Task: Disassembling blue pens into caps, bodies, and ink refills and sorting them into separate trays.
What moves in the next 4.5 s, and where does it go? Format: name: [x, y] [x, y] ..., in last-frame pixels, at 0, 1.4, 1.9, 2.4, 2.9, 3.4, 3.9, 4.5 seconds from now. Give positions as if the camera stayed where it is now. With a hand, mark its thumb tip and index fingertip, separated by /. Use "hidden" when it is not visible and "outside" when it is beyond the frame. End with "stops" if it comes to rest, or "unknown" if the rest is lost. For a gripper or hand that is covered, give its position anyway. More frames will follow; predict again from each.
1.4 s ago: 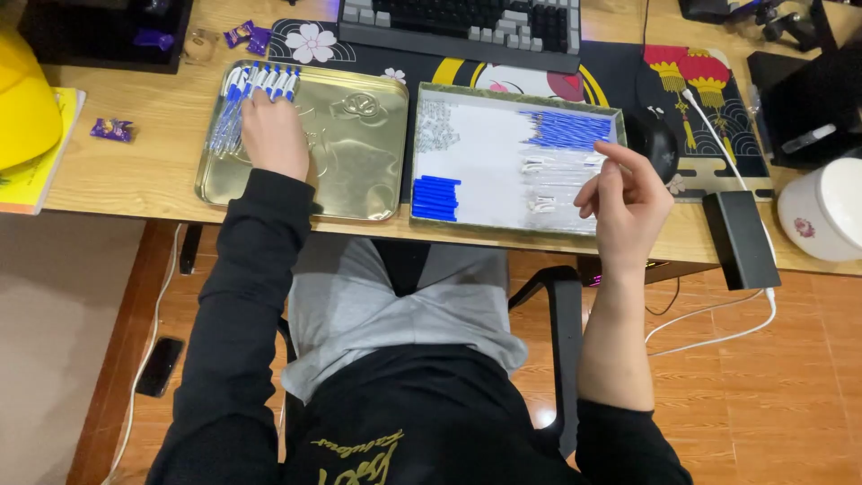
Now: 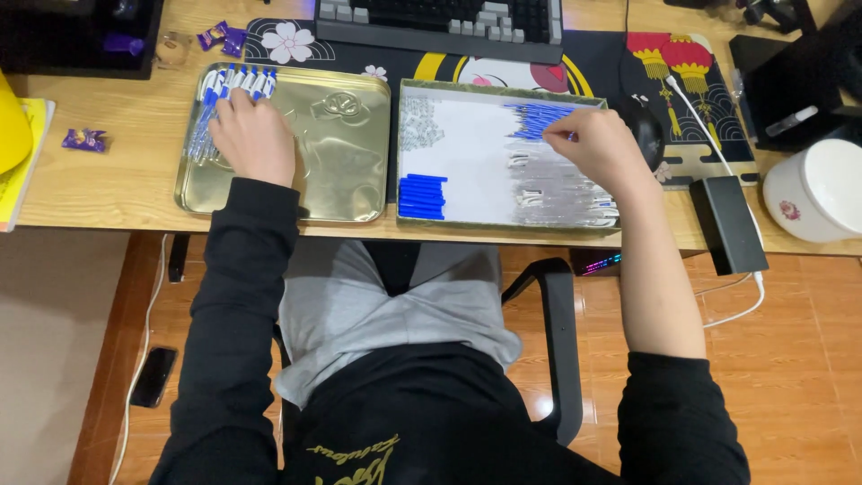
assembled blue pen with white clip: [265, 94] [255, 116] stops
clear pen barrel with white clip: hidden [382, 217] [369, 145] [379, 171] [375, 177] [399, 203] [414, 214] [415, 221]
left hand: [261, 117]/[262, 118] [352, 185]/[364, 196] [360, 196]/[342, 145] [377, 193]/[388, 174] [370, 195]/[376, 174] [407, 210]/[402, 195] [416, 221]/[419, 213] [417, 225]/[419, 208]
right hand: [553, 137]/[558, 153] [457, 145]/[454, 144] [454, 141]/[449, 137] [448, 143]/[444, 139] [460, 155]/[464, 150] [462, 193]/[466, 184] [458, 206]/[463, 195] [446, 214]/[451, 203]

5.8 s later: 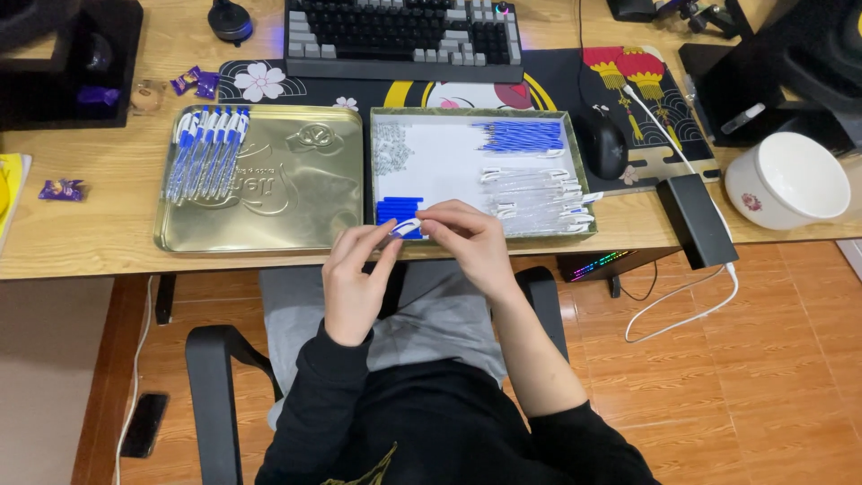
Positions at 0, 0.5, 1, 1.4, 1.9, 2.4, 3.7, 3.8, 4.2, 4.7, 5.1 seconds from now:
clear pen barrel with white clip: [392, 233] [380, 227] [379, 224] [380, 225] [384, 229] [385, 231] [391, 222] [390, 224] [375, 225] stops
thin blue ink refill: hidden hidden hidden hidden [519, 122] [517, 155] [454, 169] [441, 173] hidden hidden hidden
left hand: [397, 240]/[396, 220] [388, 233]/[369, 206] [387, 231]/[371, 205] [386, 232]/[371, 207] [389, 235]/[380, 218] [389, 238]/[384, 228] [390, 228]/[387, 219] [390, 227]/[385, 219] [379, 228]/[373, 220] stops
right hand: [423, 224]/[417, 216] [485, 135]/[483, 133] [529, 132]/[523, 135] [527, 135]/[522, 125] [523, 118]/[506, 107] [511, 147]/[508, 143] [441, 179]/[444, 164] [423, 194]/[423, 180] [418, 195]/[413, 190] [425, 191]/[421, 187] [413, 224]/[404, 215]

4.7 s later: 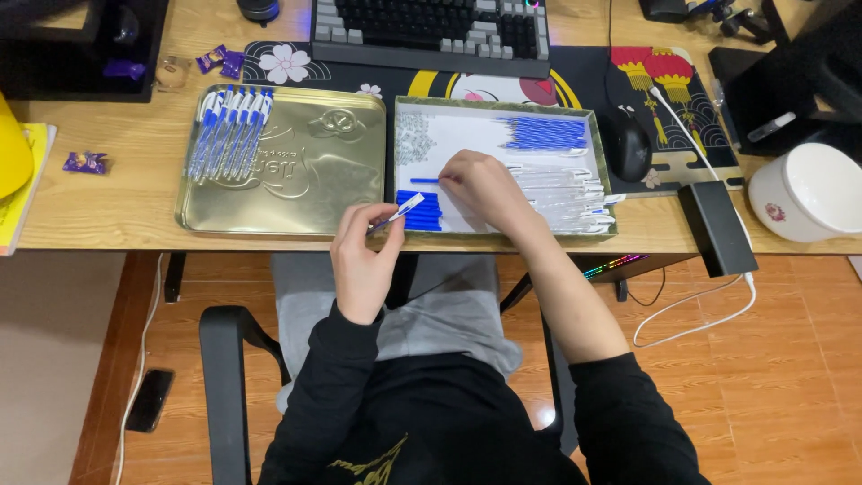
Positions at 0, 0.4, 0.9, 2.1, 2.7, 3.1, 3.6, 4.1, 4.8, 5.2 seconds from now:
clear pen barrel with white clip: [395, 216] [393, 213] [415, 218] [405, 222] [424, 228] stops
blue plastic pen plunger cap: [430, 181] [438, 203] [435, 210] [454, 182] [465, 199] [473, 192] [469, 197] [458, 193] [450, 198] [447, 204]
left hand: [399, 219]/[395, 209] [400, 215]/[394, 205] [418, 224]/[410, 214] [409, 225]/[405, 215] [427, 231]/[424, 221] [427, 230]/[425, 218] [420, 228]/[418, 216] stops
right hand: [445, 182]/[441, 178] [434, 215]/[426, 205] [431, 219]/[428, 205] [454, 189]/[448, 175] [457, 201]/[452, 197] [467, 194]/[468, 182] [462, 202]/[462, 191] [450, 199]/[449, 185] [463, 188]/[462, 189] [451, 200]/[450, 201]

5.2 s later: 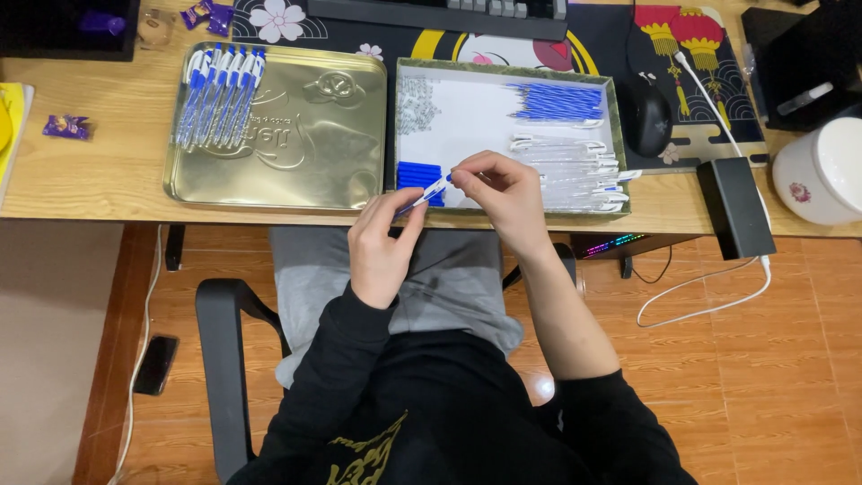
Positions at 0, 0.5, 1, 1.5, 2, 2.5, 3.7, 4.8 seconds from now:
clear pen barrel with white clip: [420, 199] [408, 193] [413, 190] [422, 182] [419, 185] [422, 179] [431, 187] [305, 105]
blue plastic pen plunger cap: [450, 178] [450, 180] [454, 182] [461, 176] [459, 180] [458, 175] [473, 180] [327, 82]
left hand: [421, 203]/[422, 189] [413, 196]/[389, 157] [425, 194]/[404, 151] [430, 188]/[419, 172] [424, 186]/[422, 147] [431, 187]/[425, 173] [440, 191]/[430, 178] [299, 123]/[300, 115]
right hand: [454, 174]/[454, 175] [456, 176]/[456, 181] [459, 185]/[457, 185] [465, 216]/[451, 208] [465, 220]/[459, 179] [447, 244]/[435, 226] [466, 226]/[475, 181] [507, 209]/[507, 165]

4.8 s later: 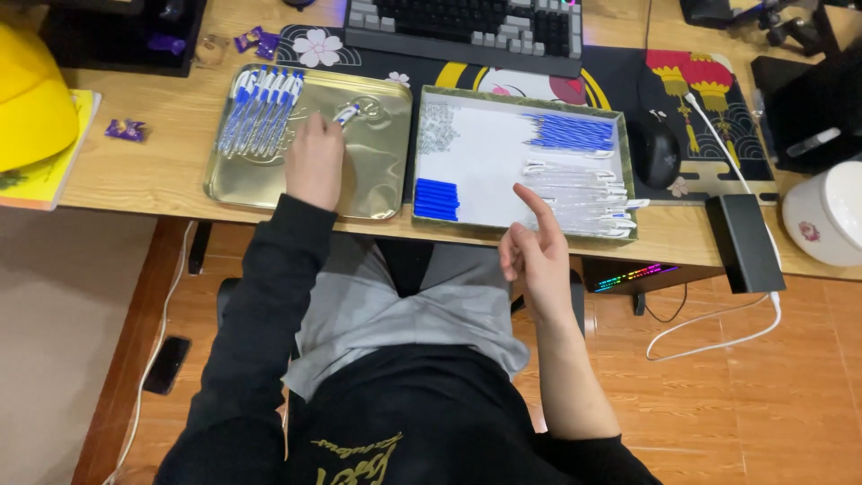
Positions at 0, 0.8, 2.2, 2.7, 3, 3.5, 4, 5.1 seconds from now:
clear pen barrel with white clip: [337, 123] [297, 104] [297, 92] [290, 111] stops
blue plastic pen plunger cap: [358, 104] [305, 75] hidden hidden hidden hidden hidden hidden
clear pen barrel with white clip: hidden hidden hidden [569, 165] [564, 161] [507, 148] [402, 160] [407, 171]
left hand: [329, 138]/[331, 132] [306, 116]/[307, 120] [325, 115]/[318, 107] [383, 155]/[387, 144] [387, 162]/[392, 151] [451, 168]/[454, 134] [395, 169]/[407, 148] [404, 182]/[407, 164]
right hand: [516, 225]/[519, 185] [516, 229]/[510, 200] [595, 158]/[587, 146] [548, 162]/[544, 160] [549, 161]/[543, 155] [499, 160]/[494, 142] [472, 149]/[463, 144] [475, 142]/[479, 141]

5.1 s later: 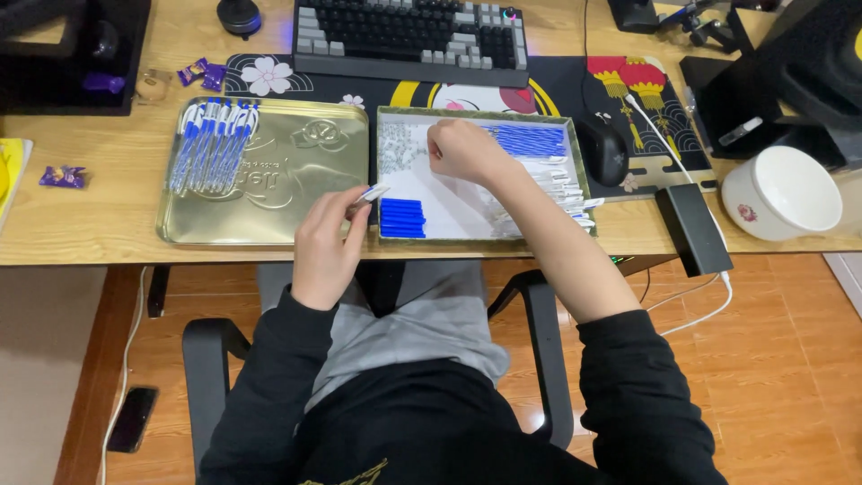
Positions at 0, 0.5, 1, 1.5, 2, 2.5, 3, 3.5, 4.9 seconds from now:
clear pen barrel with white clip: [368, 197] [383, 185] [401, 180] [386, 177] [367, 168] [357, 179] [376, 200] [404, 217] [384, 211]
small metal spring: hidden hidden hidden [401, 182] [411, 171] [422, 146] [394, 202] [433, 199] hidden
left hand: [365, 207]/[367, 190] [387, 192]/[383, 179] [405, 186]/[400, 185] [394, 180]/[398, 178] [387, 179]/[381, 160] [368, 187]/[367, 174] [392, 207]/[376, 186] [411, 229]/[405, 213] [394, 217]/[390, 205]
right hand: [433, 159]/[437, 158] [402, 196]/[407, 182] [412, 194]/[413, 184] [406, 184]/[403, 179] [412, 169]/[412, 165] [429, 150]/[422, 144] [400, 211]/[390, 196] [435, 194]/[430, 188] [514, 124]/[524, 144]

